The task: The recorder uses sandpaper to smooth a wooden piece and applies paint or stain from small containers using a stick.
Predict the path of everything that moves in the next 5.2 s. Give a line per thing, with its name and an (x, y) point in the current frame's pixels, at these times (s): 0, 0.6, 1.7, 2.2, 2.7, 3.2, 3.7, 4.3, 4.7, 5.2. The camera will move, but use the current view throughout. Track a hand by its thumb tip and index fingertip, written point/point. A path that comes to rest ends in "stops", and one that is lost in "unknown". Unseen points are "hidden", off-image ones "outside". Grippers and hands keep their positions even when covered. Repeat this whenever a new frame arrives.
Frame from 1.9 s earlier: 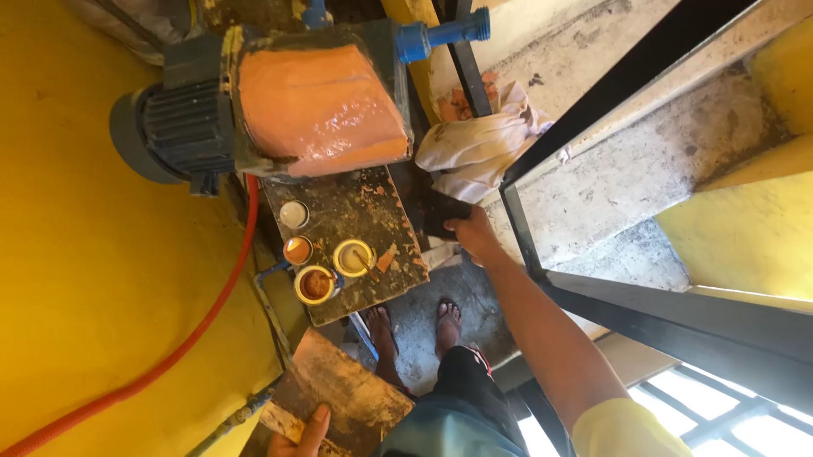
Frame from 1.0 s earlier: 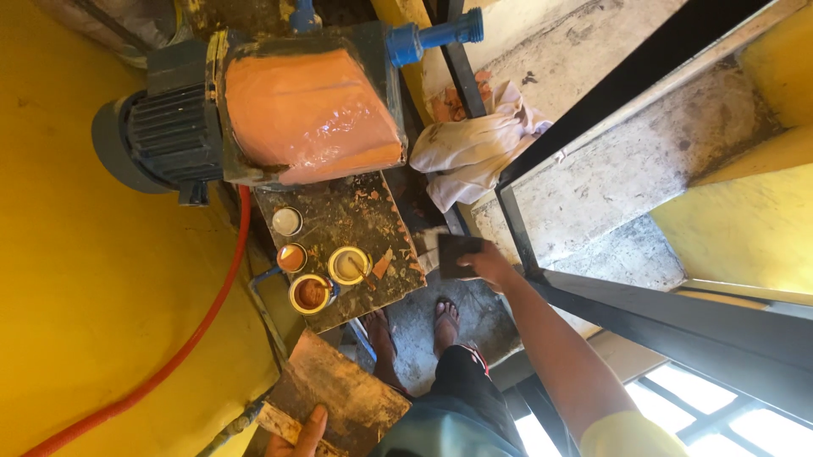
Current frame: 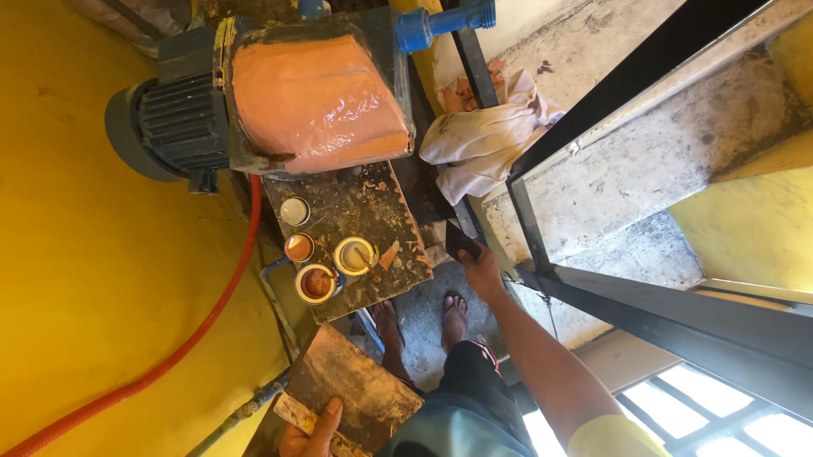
wide scraper with wooden handle: (346, 394) (347, 390) (382, 382) (386, 374) (369, 344) (383, 324) (384, 326) (399, 336) (408, 337) (401, 337)
dark sandpaper sheet: (462, 244) (472, 232) (503, 313) (498, 314) (516, 364) (474, 371) (449, 365) (456, 356) (444, 344) (441, 353)
left hand: (330, 405)/(321, 393) (331, 400)/(316, 428) (365, 385)/(361, 358) (371, 383)/(367, 351) (351, 372)/(340, 334) (371, 360)/(356, 324) (373, 360)/(360, 324) (407, 365)/(397, 329) (425, 369)/(418, 341) (419, 367)/(412, 333)
right hand: (461, 252)/(463, 242) (473, 239)/(468, 229) (502, 321)/(495, 297) (494, 325)/(495, 295) (525, 378)/(523, 334) (475, 409)/(453, 372) (468, 418)/(426, 385) (464, 402)/(430, 365) (461, 380)/(424, 333) (451, 379)/(421, 337)

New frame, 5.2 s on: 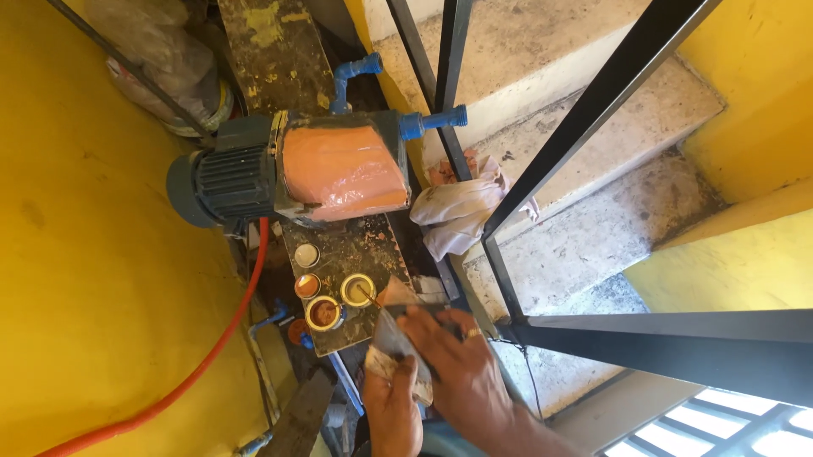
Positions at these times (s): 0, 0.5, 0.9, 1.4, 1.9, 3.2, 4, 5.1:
wide scraper with wooden handle: (394, 340) (394, 317) (399, 339) (401, 326) (413, 335) (432, 354) (395, 330) (396, 339)
dark sandpaper sheet: (424, 333) (403, 339) (427, 316) (424, 346) (443, 311) (496, 350) (447, 341) (428, 319)
left hand: (409, 364)/(403, 337) (400, 361)/(401, 332) (412, 361)/(404, 335) (412, 357)/(414, 336) (421, 365)/(418, 344) (435, 372)/(416, 326) (410, 354)/(343, 340) (412, 369)/(390, 319)
right hand: (432, 356)/(409, 318) (415, 368)/(395, 334) (432, 339)/(409, 297) (448, 381)/(412, 342) (444, 350)/(430, 290) (500, 379)/(488, 329) (457, 369)/(447, 332) (438, 355)/(416, 309)

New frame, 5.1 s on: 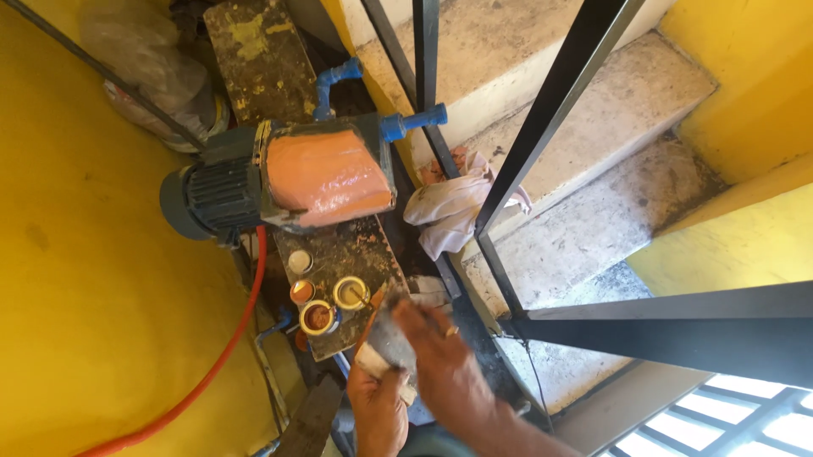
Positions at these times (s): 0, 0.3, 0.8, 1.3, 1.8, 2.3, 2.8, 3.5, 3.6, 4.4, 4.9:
wide scraper with wooden handle: (387, 343) (381, 336) (375, 338) (399, 382) (377, 377) (368, 364) stops
dark sandpaper sheet: (414, 320) (404, 331) (402, 334) (434, 369) (406, 343) (393, 345) (389, 349) stops
left hand: (404, 371)/(380, 323) (395, 356)/(370, 318) (390, 354)/(369, 317) (392, 369)/(387, 352) (378, 353)/(379, 336) (371, 349)/(374, 337) (374, 356)/(377, 341) stops
right hand: (426, 356)/(401, 311) (422, 357)/(393, 328) (423, 372)/(389, 337) (444, 400)/(416, 358) (393, 367)/(385, 334) (381, 364)/(376, 333) (373, 363)/(374, 337) (373, 370)/(371, 340) (369, 372)/(368, 342) stops

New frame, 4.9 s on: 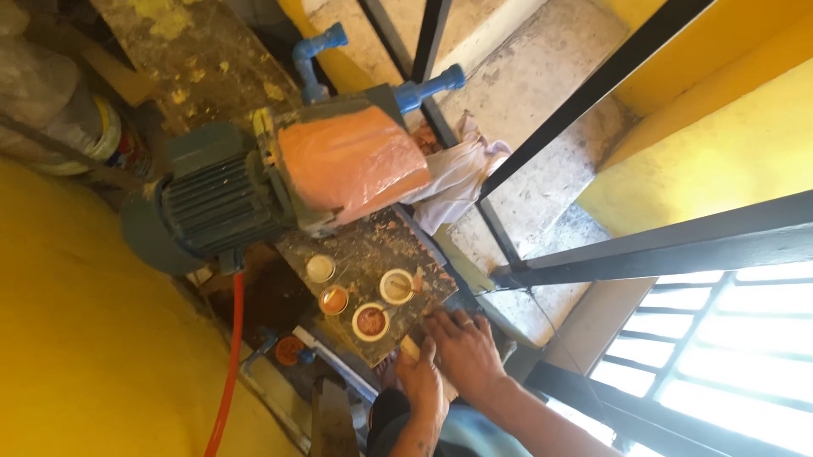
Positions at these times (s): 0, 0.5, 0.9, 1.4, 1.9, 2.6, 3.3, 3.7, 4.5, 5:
wide scraper with wooden handle: (423, 343) (434, 345) (446, 342) stops
dark sandpaper sheet: (453, 325) (453, 330) (469, 304) (467, 303) (464, 303) (458, 309) (457, 309) (456, 306) stops
right hand: (439, 347)/(430, 320) (441, 334)/(427, 316) (464, 291)/(461, 281) (464, 288)/(460, 277) (463, 286)/(459, 276) (456, 292)/(449, 282) stops

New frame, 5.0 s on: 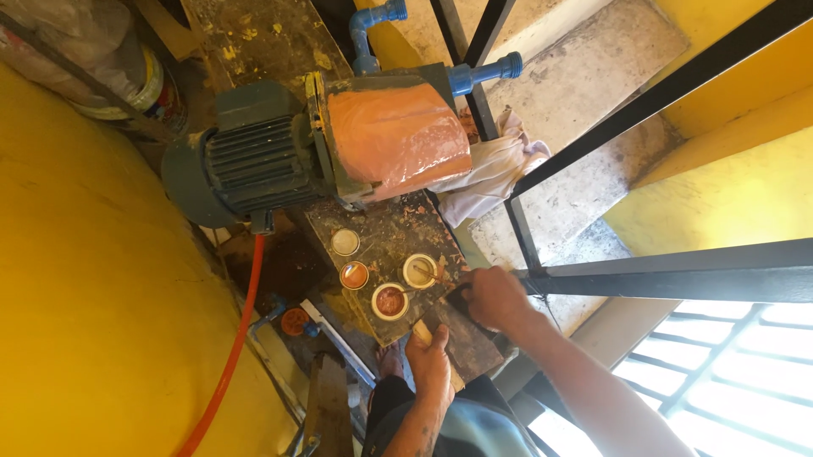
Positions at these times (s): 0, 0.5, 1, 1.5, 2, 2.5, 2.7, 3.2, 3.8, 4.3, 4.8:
wide scraper with wooden handle: (460, 343) (460, 343) (459, 343) (460, 344) (460, 342) (462, 349) (461, 346) (453, 360) (466, 360) (560, 316) (457, 291)
dark sandpaper sheet: (467, 306) (472, 303) (466, 306) (468, 305) (469, 301) (465, 315) (469, 304) (474, 345) (492, 346) hidden hidden
left hand: (445, 327)/(441, 315) (444, 328)/(439, 314) (445, 327)/(441, 315) (446, 328)/(439, 315) (446, 327)/(441, 315) (447, 332)/(439, 315) (446, 330)/(444, 318) (443, 357)/(443, 331) (458, 370)/(450, 346) (550, 370)/(527, 332) (439, 341)/(411, 326)
right hand: (470, 295)/(462, 286) (467, 295)/(460, 285) (470, 296)/(463, 287) (468, 295)/(464, 288) (471, 294)/(466, 286) (463, 300)/(464, 289) (467, 299)/(462, 293) (490, 364)/(472, 334) (512, 361)/(505, 339) (571, 341)/(568, 311) (507, 303)/(492, 261)

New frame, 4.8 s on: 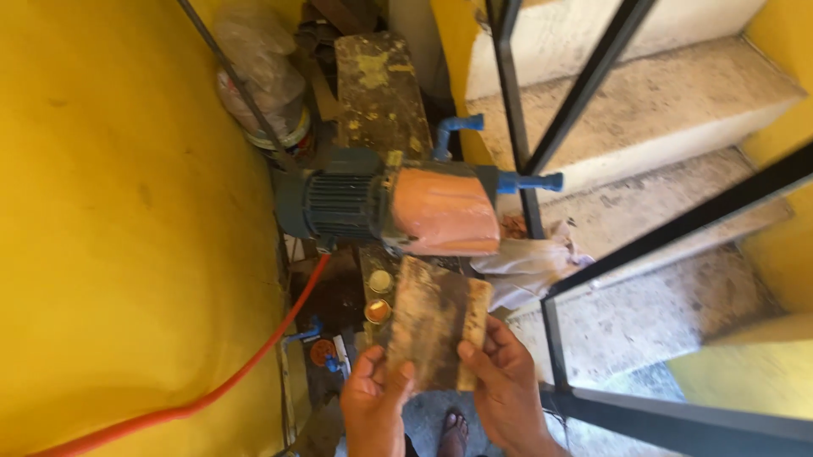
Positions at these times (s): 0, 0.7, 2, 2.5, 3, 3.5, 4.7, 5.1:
wide scraper with wooden handle: (436, 326) (339, 184) (380, 124) (372, 140) (378, 165) (378, 157) stops
left hand: (409, 363)/(395, 345) (314, 195)/(307, 190) (357, 129)/(353, 110) (357, 151)/(357, 132) (361, 175)/(364, 157) (363, 170)/(364, 147) (351, 123)/(349, 108) (342, 194)/(342, 174)
right hand: (467, 346)/(469, 311) (488, 308)/(499, 290) (448, 261)/(460, 248) (375, 131)/(385, 116) (383, 147)/(390, 130) (392, 137)/(399, 121) (396, 124)/(402, 108) (387, 183)/(383, 152)

